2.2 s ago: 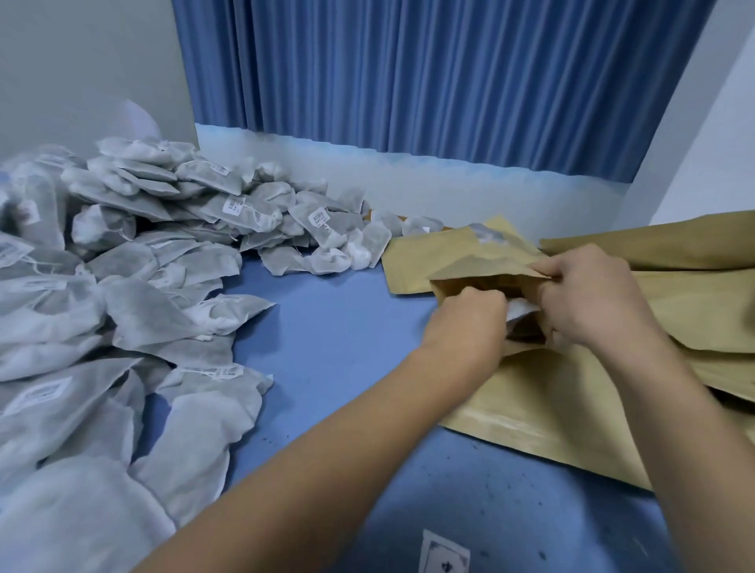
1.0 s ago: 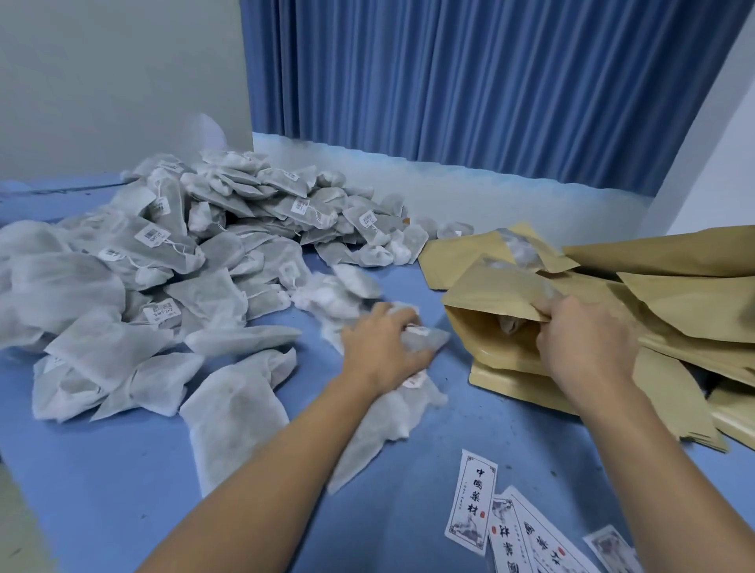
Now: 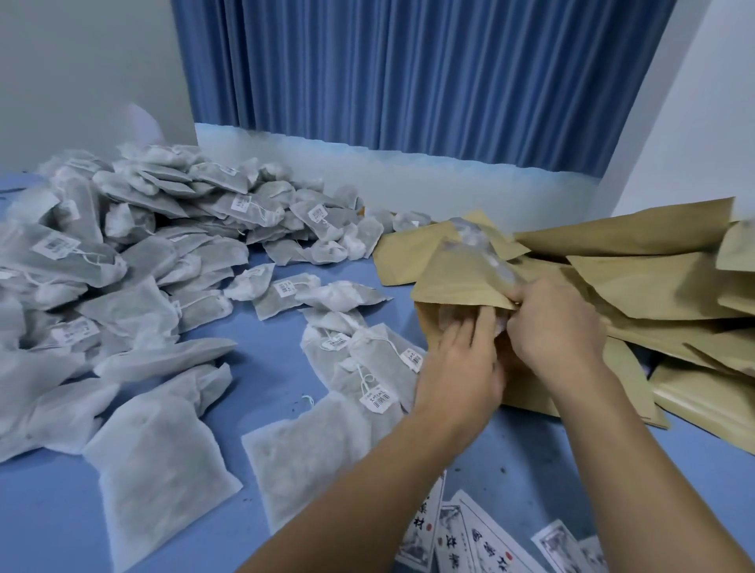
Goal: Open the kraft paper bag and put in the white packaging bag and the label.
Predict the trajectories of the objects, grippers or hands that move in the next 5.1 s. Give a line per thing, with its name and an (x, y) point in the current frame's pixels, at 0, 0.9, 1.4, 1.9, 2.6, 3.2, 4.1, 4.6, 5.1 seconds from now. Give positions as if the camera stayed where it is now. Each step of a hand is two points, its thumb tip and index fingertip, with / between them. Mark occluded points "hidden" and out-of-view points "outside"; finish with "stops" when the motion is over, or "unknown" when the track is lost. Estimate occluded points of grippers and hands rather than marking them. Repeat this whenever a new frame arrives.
kraft paper bag with window: (462, 286) (458, 283) (462, 282) (460, 266) (507, 314) (508, 374) (507, 389) (580, 371) (575, 374)
small white sachet: (395, 358) (477, 324) hidden hidden hidden hidden hidden hidden hidden
left hand: (498, 355)/(497, 312) (458, 359)/(488, 348) (469, 305)/(467, 313) (484, 289)/(501, 291) (516, 344)/(505, 345) (526, 404)/(538, 445) (575, 444)/(559, 465) (495, 384)/(509, 419) (495, 389)/(492, 408)
right hand: (522, 315)/(509, 306) (531, 322)/(526, 322) (506, 327)/(480, 324) (519, 301)/(496, 283) (540, 394)/(511, 337) (650, 430)/(634, 403) (599, 450)/(583, 460) (688, 436)/(692, 453) (681, 435)/(678, 451)

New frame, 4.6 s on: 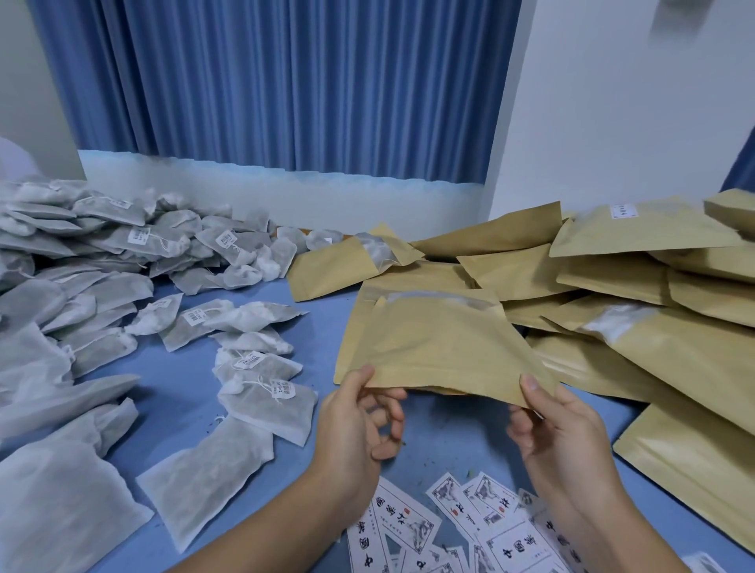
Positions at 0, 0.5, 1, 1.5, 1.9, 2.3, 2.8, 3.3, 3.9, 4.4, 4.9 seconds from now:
kraft paper bag with window: (439, 345) (440, 349) (430, 351) (427, 370) (452, 360) (463, 364) (456, 366) (452, 367) (587, 216) (679, 202) (679, 202)
left hand: (383, 369)/(395, 396) (386, 374)/(382, 389) (423, 387)/(424, 400) (444, 412)/(438, 444) (410, 386)/(407, 420) (434, 409)/(433, 423) (430, 405)/(427, 425) (388, 379)/(414, 413) (515, 258)/(526, 233) (535, 258)/(532, 240) (407, 390)/(403, 337)
right hand: (518, 381)/(518, 392) (520, 383)/(519, 395) (485, 392)/(485, 401) (463, 408)/(456, 417) (484, 392)/(486, 410) (440, 412)/(439, 422) (452, 410)/(453, 416) (506, 401)/(485, 407) (610, 286)/(589, 295) (584, 232)/(592, 222) (419, 365)/(424, 329)

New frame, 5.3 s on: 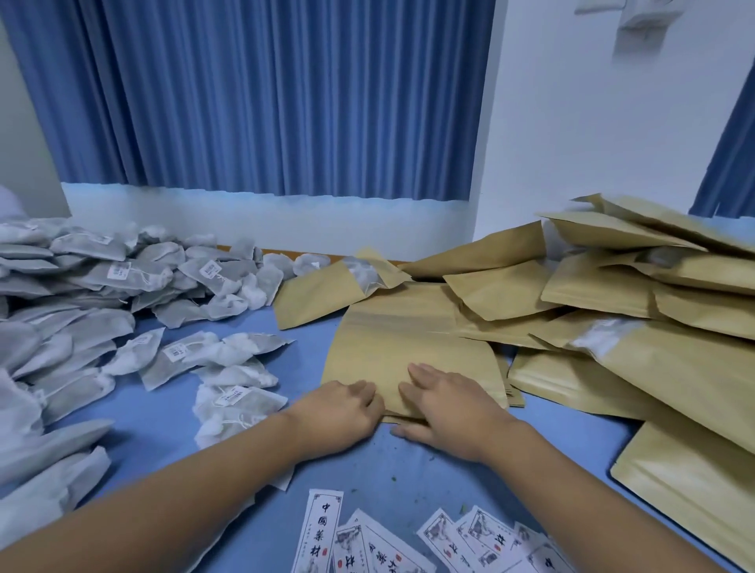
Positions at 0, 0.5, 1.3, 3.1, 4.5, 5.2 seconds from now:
kraft paper bag with window: (413, 354) (415, 364) (413, 363) (397, 315) (399, 329) (392, 334)
small white sachet: (234, 432) (234, 432) (234, 432) (234, 432) (234, 432) (328, 385)
left hand: (352, 425)/(354, 419) (380, 424)/(377, 429) (376, 434)/(368, 430) (423, 348)/(418, 323) (417, 353)/(418, 338) (281, 414)/(279, 350)
right hand: (394, 419)/(413, 395) (392, 433)/(394, 436) (391, 444)/(392, 432) (452, 361)/(418, 307) (443, 370)/(410, 318) (418, 345)/(399, 326)

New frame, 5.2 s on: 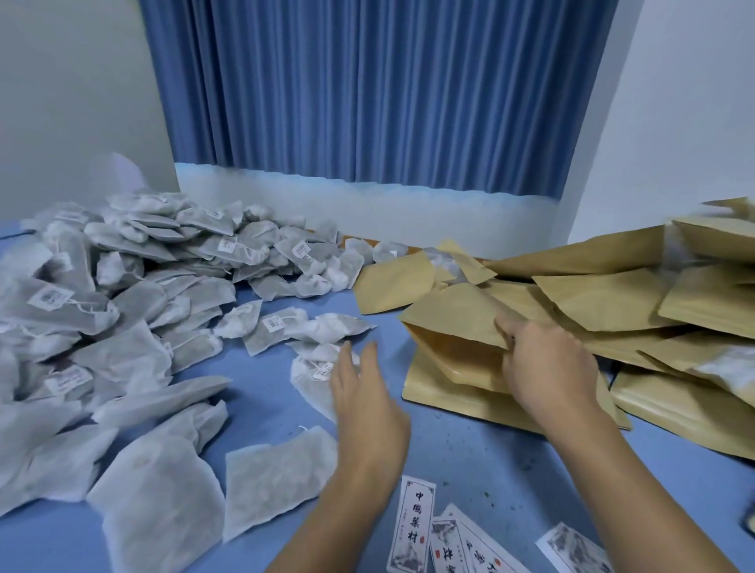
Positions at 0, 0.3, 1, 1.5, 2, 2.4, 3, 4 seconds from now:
kraft paper bag with window: (466, 331) (456, 318) (467, 323) (480, 323) (457, 325) (460, 327) (473, 329) (467, 319)
small white sachet: (450, 375) (481, 361) hidden hidden hidden hidden hidden hidden
small white sachet: (316, 378) (316, 378) (316, 378) (385, 312) hidden hidden hidden hidden
small white sachet: (321, 351) (321, 351) (321, 351) (321, 351) (321, 351) (321, 351) (390, 348) hidden
left hand: (378, 397)/(380, 335) (484, 377)/(484, 359) (424, 336)/(432, 331) (405, 343)/(415, 302) (481, 334)/(491, 347) (502, 366)/(502, 347) (370, 359)/(387, 347) (484, 360)/(482, 367)
right hand: (521, 348)/(499, 326) (514, 342)/(491, 316) (534, 356)/(501, 325) (544, 350)/(517, 320) (515, 350)/(485, 319) (533, 340)/(502, 319) (547, 359)/(513, 325) (542, 351)/(516, 329)

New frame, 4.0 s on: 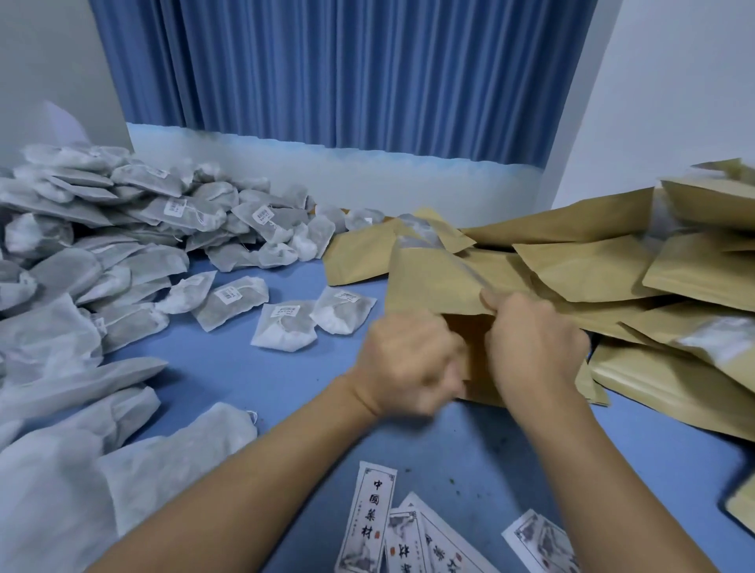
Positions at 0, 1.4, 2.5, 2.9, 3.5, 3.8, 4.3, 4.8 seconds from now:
kraft paper bag with window: (439, 289) (442, 288) (434, 293) (457, 276) (438, 299) (461, 338) (473, 351) (511, 355)
left hand: (453, 335)/(451, 343) (472, 336)/(475, 340) (467, 312)/(467, 304) (500, 321)/(499, 298) (476, 286)/(528, 320) (481, 367)/(502, 384) (547, 419)/(538, 450) (535, 402)/(544, 442)
right hand: (519, 324)/(492, 300) (507, 325)/(484, 299) (508, 332)/(465, 298) (532, 304)/(507, 269) (516, 357)/(459, 325) (571, 372)/(584, 354) (569, 416)/(566, 450) (590, 418)/(589, 422)

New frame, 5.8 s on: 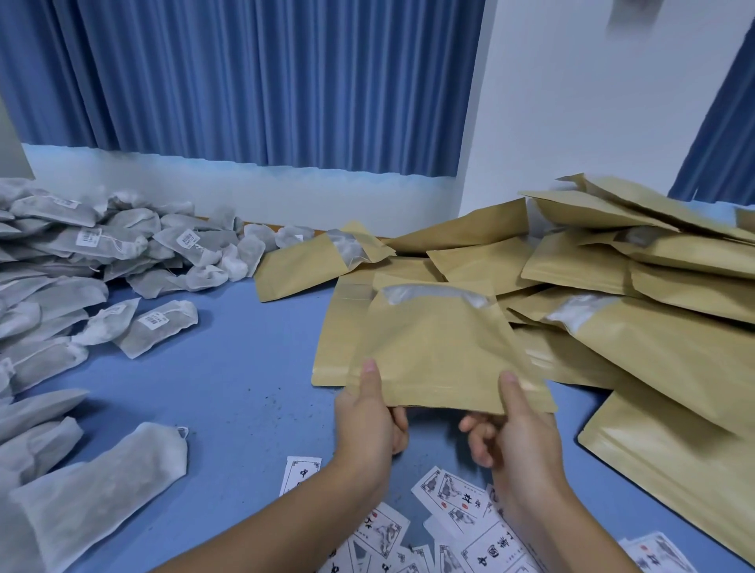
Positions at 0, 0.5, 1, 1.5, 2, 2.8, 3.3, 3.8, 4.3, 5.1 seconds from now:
kraft paper bag with window: (442, 346) (445, 345) (671, 211) (749, 225) (749, 225) hidden hidden hidden hidden hidden
kraft paper bag with window: (344, 333) (344, 333) (344, 333) (344, 333) (344, 333) (398, 341) (399, 345) (392, 330) (404, 340) (395, 334)
left hand: (364, 362)/(393, 389) (401, 367)/(401, 346) (614, 222)/(622, 230) (561, 257)/(588, 252) (404, 391)/(388, 327) (376, 427)/(379, 381) (366, 400)/(371, 388) (380, 339)/(365, 376) (380, 357)/(375, 390) (387, 395)/(374, 416)
right hand: (514, 369)/(476, 402) (486, 383)/(479, 367) (721, 267)/(706, 265) (594, 262)/(600, 240) (401, 372)/(410, 330) (394, 389)/(411, 387) (386, 409)/(401, 390) (386, 357)/(409, 373) (378, 384)/(375, 382) (411, 361)/(423, 371)

